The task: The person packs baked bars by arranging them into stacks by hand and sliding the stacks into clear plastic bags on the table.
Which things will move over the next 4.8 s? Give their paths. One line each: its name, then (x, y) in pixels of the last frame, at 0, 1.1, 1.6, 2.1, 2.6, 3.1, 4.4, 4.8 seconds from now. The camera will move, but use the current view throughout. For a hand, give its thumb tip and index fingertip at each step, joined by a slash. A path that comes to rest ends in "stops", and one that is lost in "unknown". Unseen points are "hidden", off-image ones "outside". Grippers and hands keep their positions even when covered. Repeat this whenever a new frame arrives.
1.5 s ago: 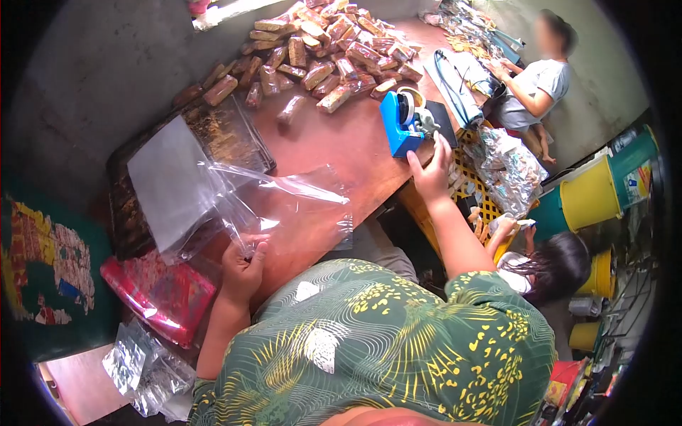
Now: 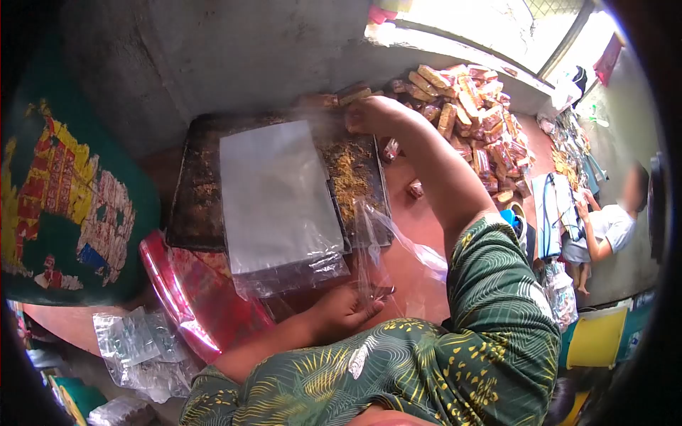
clear plastic bag: (394, 256) (389, 252) (394, 245) (382, 235) (372, 242) (327, 214) (306, 270) (329, 277)
wrapped baked bar: hidden hidden hidden hidden hidden (411, 238) (424, 263) (356, 332)
wrapped baked bar: hidden hidden hidden hidden hidden (403, 252) (410, 328) (410, 328)
left hand: (381, 305)/(389, 293) (380, 309)/(388, 287) (373, 291)/(375, 269) (359, 270)/(355, 247) (359, 288)/(357, 258) (351, 280)/(317, 240) (328, 325)/(290, 286) (350, 337)/(336, 299)
right hand: (359, 130)/(355, 120) (369, 107)/(375, 103) (387, 159)/(384, 151) (388, 146)/(387, 140) (373, 101)/(375, 96) (407, 253)/(410, 230) (444, 258)/(420, 265) (390, 335)/(389, 320)

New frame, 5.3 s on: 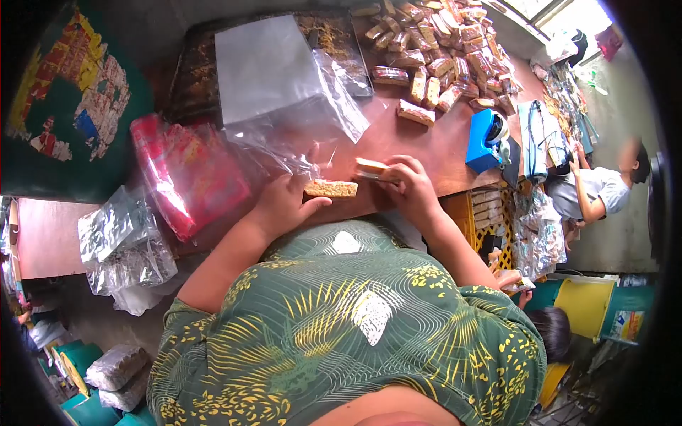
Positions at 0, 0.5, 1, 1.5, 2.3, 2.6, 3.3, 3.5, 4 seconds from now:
clear plastic bag: (304, 122) (307, 109) (314, 106) stops
wrapped baked bar: (375, 169) (341, 166) (342, 164) stops
wrapped baked bar: (416, 113) (416, 113) (416, 113) (416, 113) (416, 113) (416, 113) (413, 117) (410, 86) (397, 89)
wrapped baked bar: (419, 84) (419, 84) (419, 84) (425, 115) (429, 98) (429, 98) (429, 98) hidden hidden
wrapped baked bar: hidden hidden hidden (404, 59) (424, 62) (447, 144) hidden hidden hidden
right hand: (388, 186)/(385, 177) (403, 134)/(393, 118) (408, 99)/(422, 87) (439, 123)/(443, 123) (422, 74)/(425, 61) (449, 144)/(448, 145) (420, 134)/(428, 120) (418, 102)/(426, 87) (402, 98)/(412, 85)

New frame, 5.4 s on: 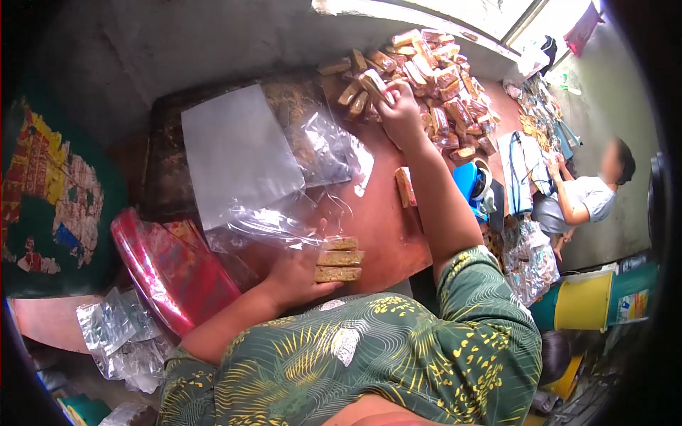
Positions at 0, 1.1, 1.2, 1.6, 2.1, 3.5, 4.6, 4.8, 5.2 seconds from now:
clear plastic bag: (304, 186) (297, 186) (297, 187) (296, 195) (295, 188) (317, 219) (359, 259) (366, 259) (337, 252)
wrapped baked bar: (338, 274) (333, 270) (331, 270) (342, 286) (344, 278) (376, 300) (307, 260) (327, 277) (298, 271)
wrapped baked bar: (340, 258) (335, 255) (333, 255) (351, 274) (343, 266) (378, 288) (321, 252) (332, 265) (306, 257)
wrapped baked bar: (340, 244) (334, 239) (332, 239) (350, 258) (344, 251) (376, 273) (333, 241) (339, 250) (312, 244)
wrapped baked bar: (375, 87) (382, 215) (399, 203) (365, 224) (341, 223) (377, 249) (351, 215) (356, 225) (328, 218)
wrapped baked bar: hidden (379, 232) (379, 232) (355, 247) (350, 251) (381, 271) (343, 232) (347, 241) (321, 232)
left hand: (337, 287)/(323, 225) (335, 283)/(315, 226) (329, 282)/(309, 223) (338, 299)/(325, 235) (348, 290)/(330, 222) (353, 285)/(365, 249) (348, 319)/(364, 303) (320, 289)/(320, 277) (310, 293)/(311, 294)
right hand: (375, 99)/(384, 91) (395, 233)/(400, 221) (402, 223)/(409, 211) (366, 242)/(372, 222) (344, 266)/(350, 221) (378, 318)/(382, 268) (345, 283)/(356, 242) (349, 293)/(356, 280) (333, 273)/(328, 262)

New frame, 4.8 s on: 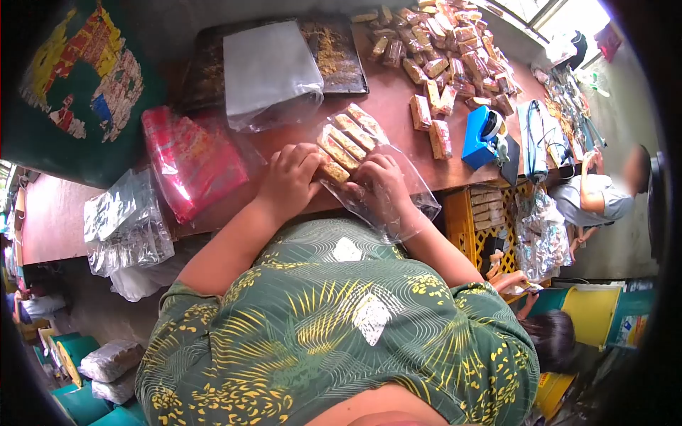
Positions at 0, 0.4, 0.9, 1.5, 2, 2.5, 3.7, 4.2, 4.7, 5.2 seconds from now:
clear plastic bag: (375, 176) (349, 161) (330, 154) (336, 155) (336, 157) (337, 158) (318, 140) stops
wrapped baked bar: (332, 169) (305, 155) (289, 151) stops
wrapped baked bar: (338, 153) (315, 144) (300, 138) stops
wrapped baked bar: (346, 143) (323, 135) (309, 128) stops
wrapped baked bar: (440, 140) (440, 140) (440, 140) (440, 140) (440, 140) (440, 140) (423, 128) (398, 142) stops
wrapped baked bar: (365, 122) (340, 114) (328, 107) stops
wrapped baked bar: (355, 132) (332, 125) (318, 118) stops
wrapped baked bar: (420, 113) (420, 113) (421, 112) (391, 123) (387, 120) (388, 121) (389, 173) (390, 184) stops
wrapped baked bar: (432, 96) (432, 96) (432, 96) (421, 92) (413, 94) (407, 96) (396, 152) (394, 159) stops
wrapped baked bar: (415, 71) (415, 71) (415, 71) (415, 71) (415, 71) (415, 71) (415, 71) (413, 67) (412, 105) (412, 105)
left hand: (323, 178)/(324, 162) (313, 176)/(313, 174) (294, 171)/(292, 168) (291, 171)/(291, 166) (291, 170)/(291, 164) (290, 171)/(290, 165) (385, 184)/(393, 144) (381, 188)/(393, 141) stops
right hand: (351, 186)/(360, 172) (338, 158)/(335, 151) (412, 110)/(415, 96) (423, 97)/(429, 89) (384, 131)/(393, 118) (407, 110)/(418, 100) (424, 145)/(429, 134) (411, 79)/(418, 63) (399, 61)/(397, 55) (409, 86)/(417, 86)

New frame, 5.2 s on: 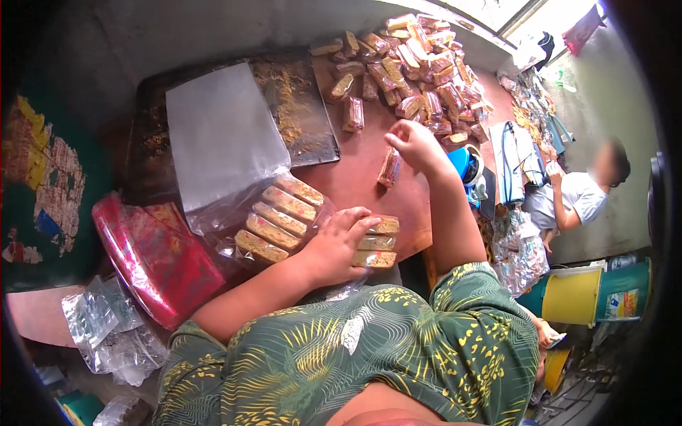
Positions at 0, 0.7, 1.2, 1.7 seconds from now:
wrapped baked bar: (389, 167) (387, 196) (385, 216) (382, 211)
wrapped baked bar: (353, 114) (355, 117) (393, 211) (391, 212)
left hand: (365, 270)/(378, 220) (365, 270)/(375, 214) (369, 274)/(374, 199) (367, 268)/(370, 201)
right hand: (386, 141)/(393, 137) (352, 123)/(368, 102) (395, 205)/(386, 191) (406, 198)/(392, 185)

